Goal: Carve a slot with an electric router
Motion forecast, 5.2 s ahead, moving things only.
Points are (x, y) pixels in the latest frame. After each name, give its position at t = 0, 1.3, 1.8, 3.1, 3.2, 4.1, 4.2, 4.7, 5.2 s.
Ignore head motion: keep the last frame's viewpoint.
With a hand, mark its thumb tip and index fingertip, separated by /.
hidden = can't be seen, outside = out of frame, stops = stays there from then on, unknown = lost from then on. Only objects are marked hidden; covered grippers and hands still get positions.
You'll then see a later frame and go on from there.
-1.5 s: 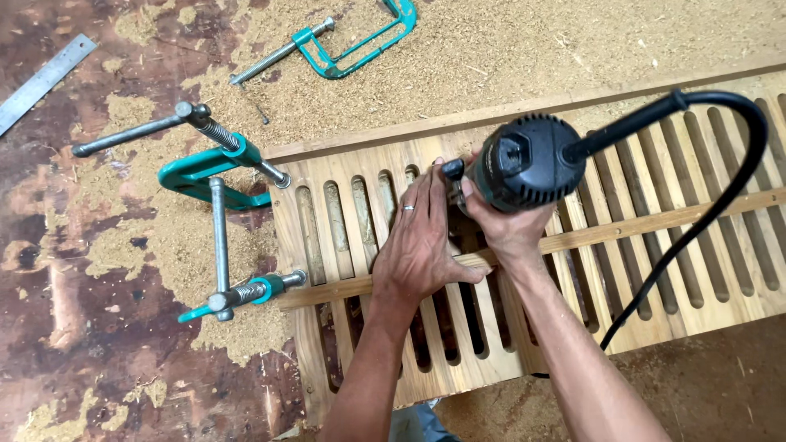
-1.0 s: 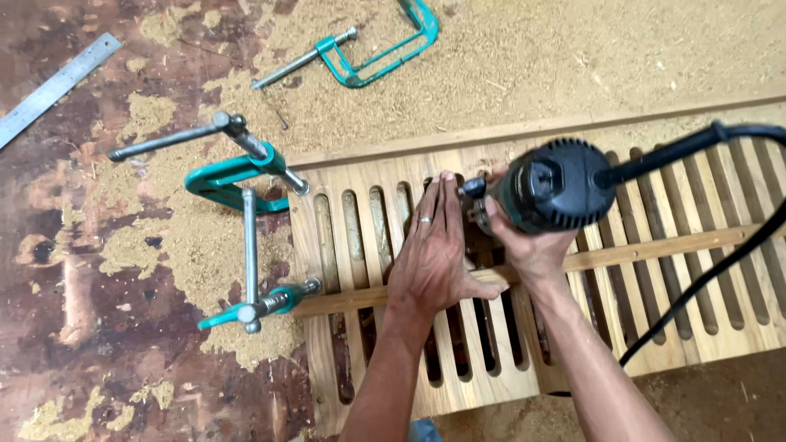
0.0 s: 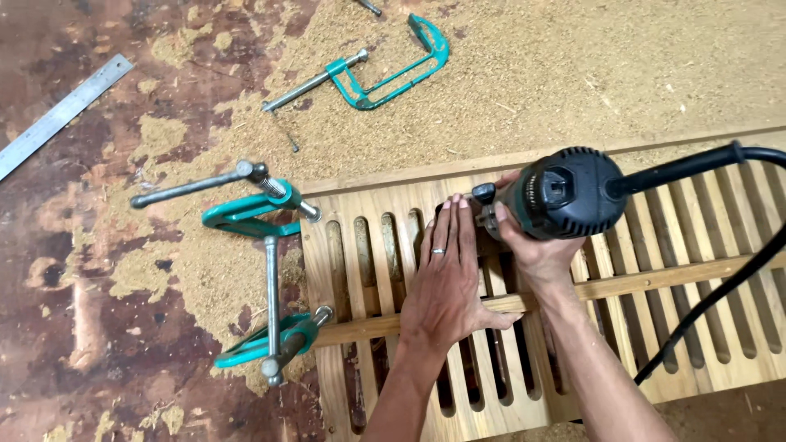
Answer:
black and teal electric router: (553, 199) (554, 242) (552, 192) (561, 238) (564, 237) (555, 182) (552, 173) (544, 153) (559, 203)
left hand: (513, 326)/(467, 208) (447, 232)/(456, 198) (480, 238)/(466, 198) (476, 265)/(476, 239) (478, 264)/(477, 242) (487, 256)/(476, 226) (488, 251)/(476, 220) (489, 231)/(476, 204) (480, 248)/(483, 233)
right hand: (491, 235)/(526, 199) (507, 247)/(536, 210) (491, 195)/(516, 159) (497, 269)/(499, 229) (493, 267)/(495, 234) (482, 219)/(508, 188) (480, 209)/(503, 181) (487, 188)/(517, 161) (498, 236)/(516, 209)

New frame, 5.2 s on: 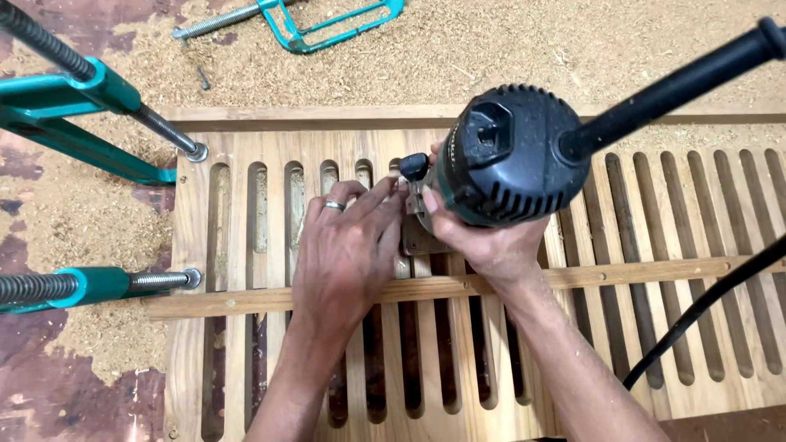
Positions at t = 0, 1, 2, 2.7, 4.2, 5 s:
black and teal electric router: (495, 166) (493, 161) (496, 103) (508, 164) (488, 134) (515, 139)
left hand: (397, 218)/(406, 202) (391, 210)/(397, 193) (416, 211)/(405, 159) (416, 248)/(413, 197) (474, 227)/(447, 192) (471, 247)/(449, 197)
right hand: (419, 204)/(440, 168) (412, 183)/(449, 141) (417, 137)/(439, 99) (432, 198)/(469, 146) (463, 77)/(489, 77) (478, 111)/(508, 103)

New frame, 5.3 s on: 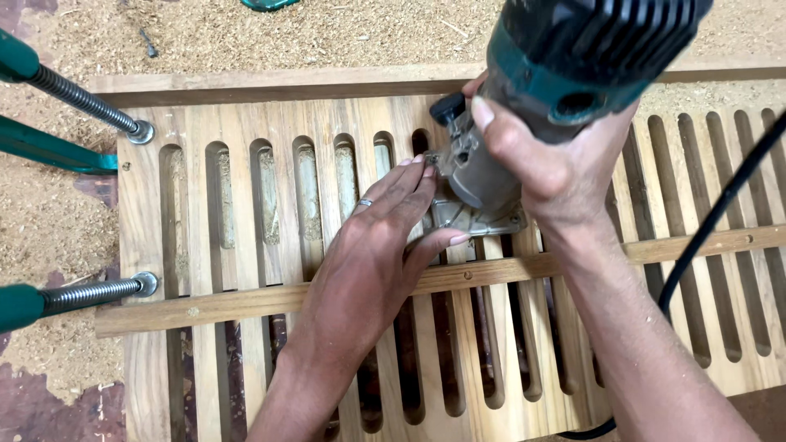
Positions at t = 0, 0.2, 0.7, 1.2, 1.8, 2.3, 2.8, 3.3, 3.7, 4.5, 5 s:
black and teal electric router: (553, 86) (572, 100) (582, 115) (581, 115) (577, 104) (570, 119) (561, 103) (550, 75) (545, 56) (559, 42) (573, 92)
left hand: (465, 237)/(437, 170) (462, 243)/(443, 167) (458, 243)/(434, 165) (448, 234)/(427, 155) (448, 228)/(426, 152) (429, 231)/(422, 165) (411, 217)/(424, 162) (423, 196)/(417, 221) (420, 178)/(415, 147) (478, 212)/(424, 112) (500, 301)/(437, 145)
right hand: (480, 106)/(499, 76) (487, 143)/(509, 105) (479, 151)/(505, 112) (480, 152)/(503, 110) (480, 147)/(526, 77) (485, 150)/(530, 83) (486, 127)/(525, 72) (485, 103)/(532, 34) (482, 85)/(528, 16) (468, 83)/(515, 10) (475, 126)/(508, 80)

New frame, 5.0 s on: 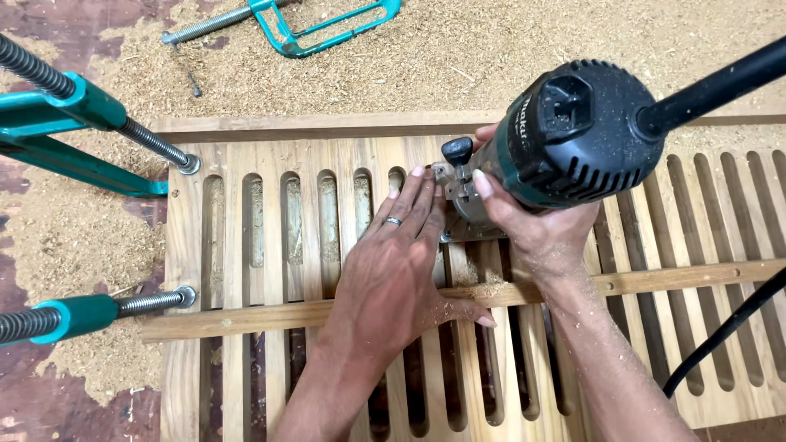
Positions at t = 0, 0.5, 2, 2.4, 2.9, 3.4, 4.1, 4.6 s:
black and teal electric router: (559, 147) (565, 205) (564, 176) (565, 175) (571, 214) (574, 211) (562, 226) (562, 204)
left hand: (497, 328)/(442, 186) (484, 324)/(446, 212) (464, 339)/(461, 294) (467, 327)/(475, 285) (474, 323)/(443, 197) (458, 292)/(445, 192) (474, 320)/(436, 205) (481, 330)/(437, 197)
right hand: (474, 174)/(502, 137) (482, 226)/(511, 174) (476, 210)/(504, 160) (475, 207)/(505, 159) (470, 237)/(489, 186) (477, 236)/(494, 183) (474, 245)/(504, 188) (476, 223)/(509, 165)

